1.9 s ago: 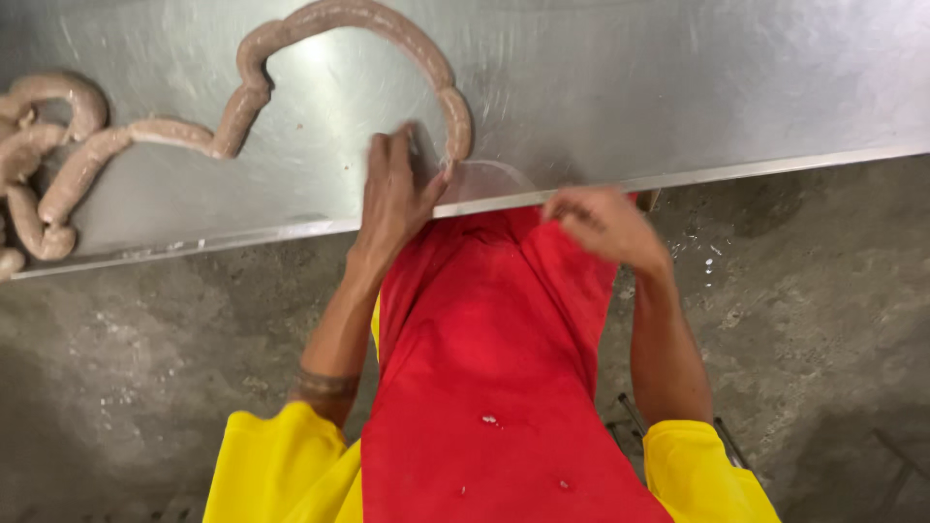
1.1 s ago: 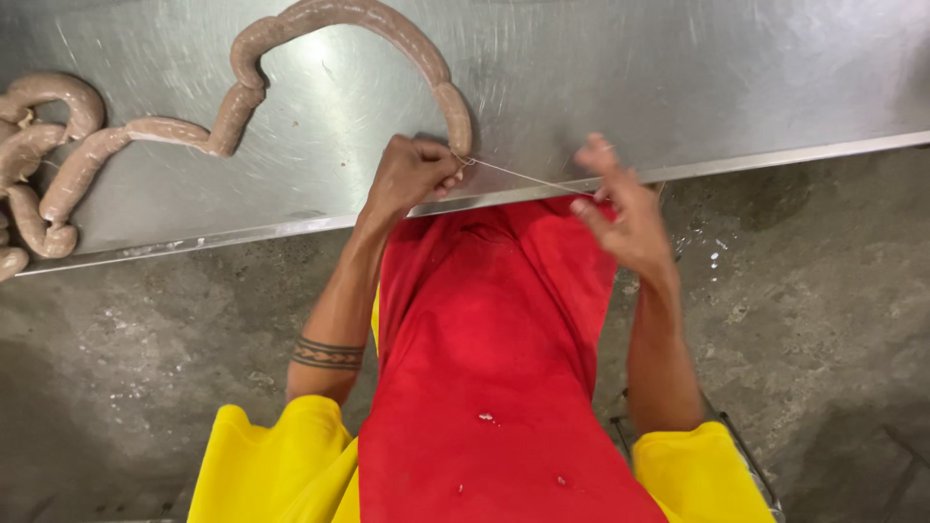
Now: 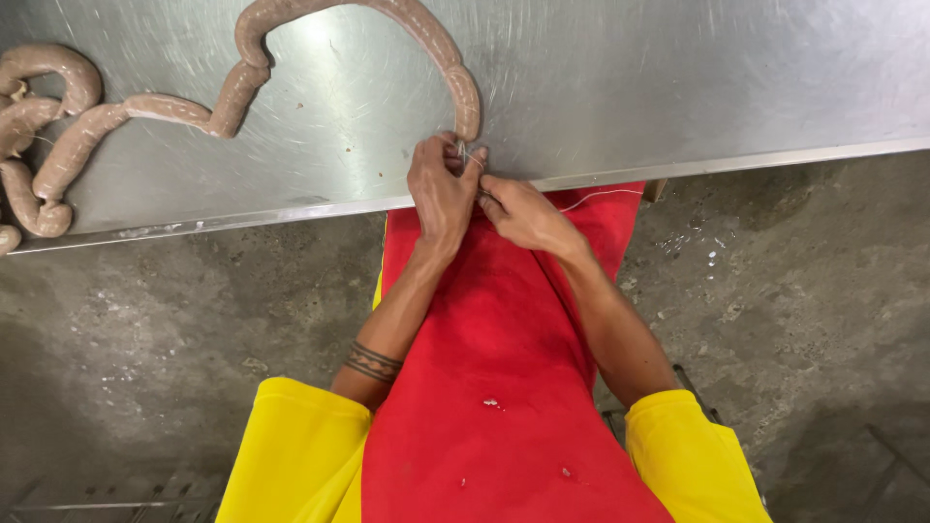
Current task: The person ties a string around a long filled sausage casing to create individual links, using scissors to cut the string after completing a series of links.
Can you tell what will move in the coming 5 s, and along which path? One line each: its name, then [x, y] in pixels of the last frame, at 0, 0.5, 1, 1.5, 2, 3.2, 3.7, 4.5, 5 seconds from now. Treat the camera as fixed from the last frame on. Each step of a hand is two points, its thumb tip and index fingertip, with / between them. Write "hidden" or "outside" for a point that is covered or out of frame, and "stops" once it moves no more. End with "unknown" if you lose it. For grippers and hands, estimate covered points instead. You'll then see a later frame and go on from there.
white string: [589, 196] [525, 151] [508, 176] [578, 204] [514, 174] [521, 200] [603, 240] [540, 171] [616, 232]
left hand: [479, 153]/[457, 140] [450, 145]/[454, 156] [431, 153]/[424, 143] [453, 164]/[433, 149] [453, 163]/[454, 173] [430, 143]/[430, 139] [466, 222]/[477, 214] [451, 164]/[455, 140] [461, 158]/[443, 137]
right hand: [483, 204]/[477, 193] [605, 189]/[585, 187] [593, 209]/[569, 195] [462, 209]/[448, 171] [596, 191]/[573, 182] [609, 273]/[595, 274] [471, 198]/[473, 202] [630, 206]/[612, 207] [527, 185]/[518, 187]

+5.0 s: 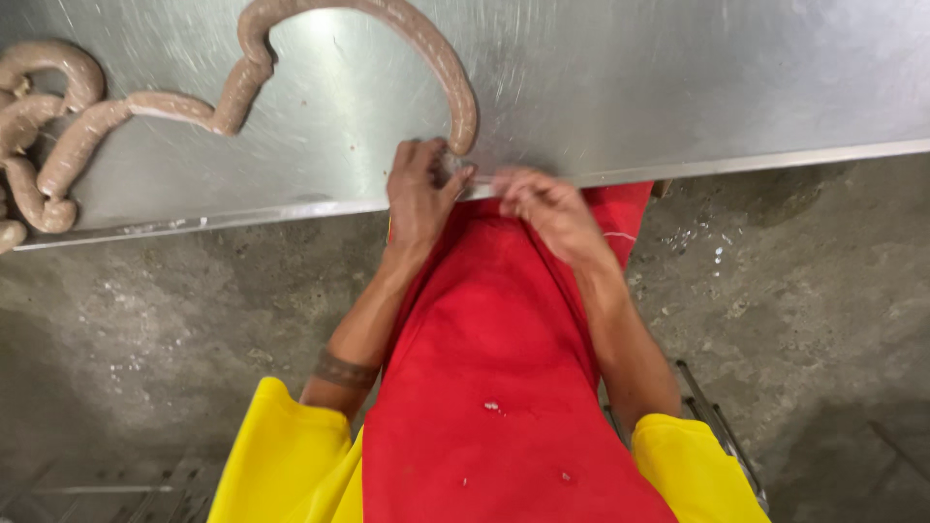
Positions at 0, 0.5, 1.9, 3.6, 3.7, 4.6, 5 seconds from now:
long filled sausage casing: [254, 46] [266, 57] [284, 52] [239, 108] [239, 108] [272, 142] [293, 61]
white string: [618, 235] [537, 175] [545, 243] [555, 156] [555, 156] [610, 160] [787, 83]
dark-handled scissors: hidden hidden hidden [735, 85] [795, 35] hidden hidden
left hand: [458, 164]/[439, 144] [462, 162]/[464, 165] [471, 171]/[467, 157] unknown
right hand: [525, 192]/[516, 194] [622, 199]/[599, 190] unknown

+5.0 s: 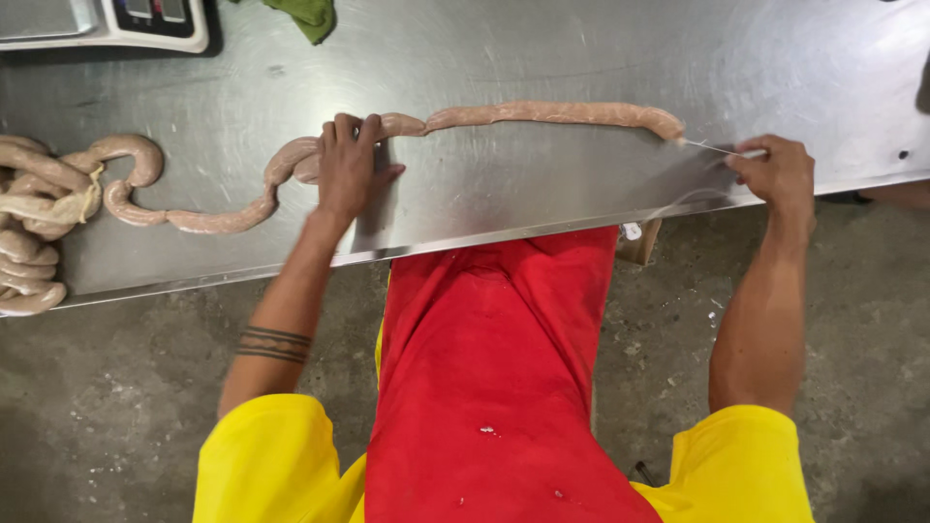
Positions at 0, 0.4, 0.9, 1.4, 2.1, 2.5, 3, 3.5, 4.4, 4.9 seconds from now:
long filled sausage casing: [298, 154] [307, 161] [287, 231] [328, 212] [281, 232] [288, 245] [338, 242] [339, 240] [352, 197] [363, 203]
white string: [712, 148] [684, 164] [642, 188] [642, 188] [638, 157] [638, 157] [638, 157] [658, 174] [687, 197] [681, 170]
left hand: [394, 158]/[371, 128] [359, 259]/[331, 268] [289, 138]/[273, 127] [318, 205]/[331, 215] [358, 215]/[357, 203] [357, 225]/[354, 217] [481, 148]/[468, 108] [470, 156]/[471, 113] [594, 89]/[606, 52] [573, 96]/[575, 46]
right hand: [719, 162]/[737, 139] [629, 123]/[636, 104] [620, 104]/[625, 89] [605, 116]/[607, 104] [323, 220]/[313, 176] [471, 115]/[471, 57] [504, 115]/[499, 72] [574, 113]/[586, 71] [791, 334]/[796, 329] [585, 129]/[609, 68]

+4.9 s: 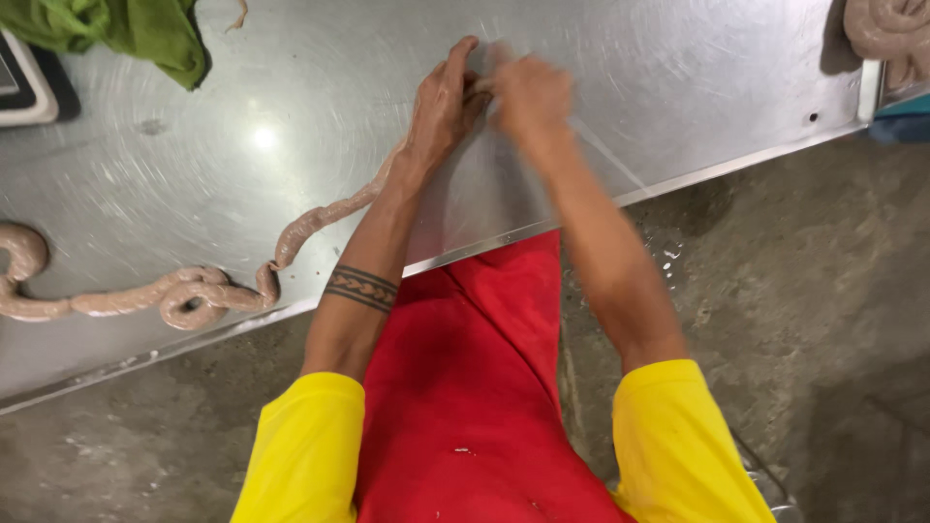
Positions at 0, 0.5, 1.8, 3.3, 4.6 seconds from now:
long filled sausage casing: [288, 244] [292, 241] [296, 239] [303, 163] [275, 240]
white string: [607, 154] [562, 205] [541, 118] hidden [583, 125]
left hand: [483, 92]/[471, 41] [473, 97]/[489, 78] [451, 118]/[452, 57] [277, 178]/[281, 198] [478, 92]/[508, 81]
right hand: [507, 120]/[519, 52] [654, 326]/[643, 319] [582, 112]/[611, 64] [461, 78]/[456, 46] [610, 177]/[632, 174]

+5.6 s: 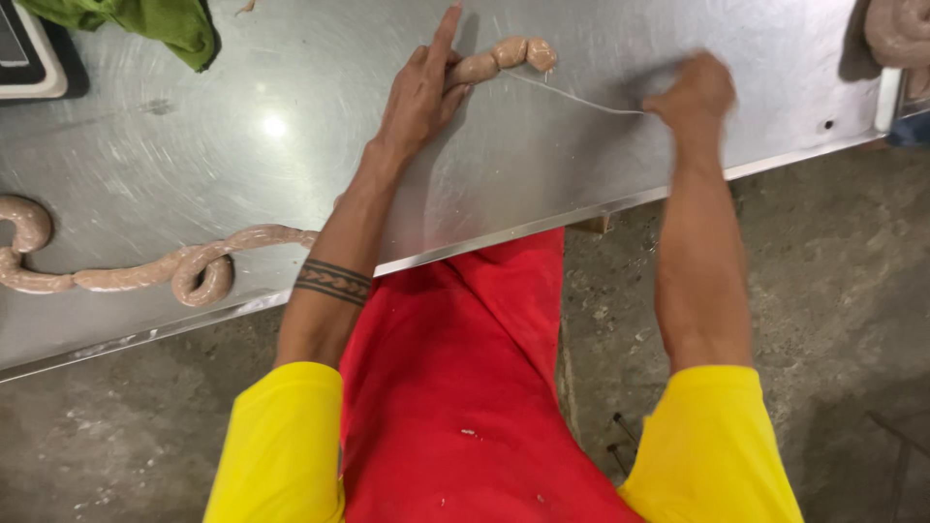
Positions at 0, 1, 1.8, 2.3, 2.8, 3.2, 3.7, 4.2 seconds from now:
white string: [578, 99] [567, 153] [556, 215] [494, 151] [557, 228] [571, 109] [563, 211] [572, 229]
left hand: [467, 91]/[456, 10] [472, 113]/[497, 97] [462, 88]/[456, 66] [461, 117]/[482, 99] [470, 102]/[480, 95] [442, 116]/[409, 47] [434, 94]/[425, 60] [467, 115]/[491, 112]
right hand: [637, 83]/[664, 64] [716, 297]/[734, 283] [655, 349]/[646, 341] [509, 149]/[562, 105] [629, 365]/[625, 342] [688, 65]/[716, 31] [642, 323]/[634, 310] [652, 347]/[645, 342]

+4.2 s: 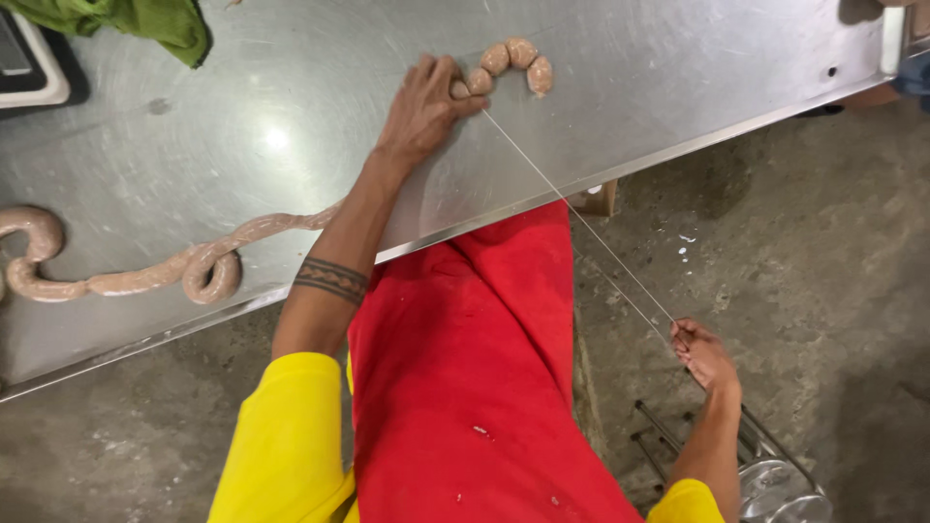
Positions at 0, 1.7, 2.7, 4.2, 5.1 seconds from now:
long filled sausage casing: [291, 221] [282, 220] [279, 232] [268, 233] [268, 219]
white string: [574, 211] [519, 53] [526, 188] [511, 105] [598, 170]
left hand: [457, 99]/[481, 95] [426, 80]/[391, 32] [291, 254]/[250, 231] [353, 195]/[369, 205] [475, 59]/[497, 35]
right hand: [664, 323]/[656, 319] [468, 90]/[465, 63] [668, 217]/[679, 209] [375, 89]/[360, 31] [728, 340]/[741, 327]

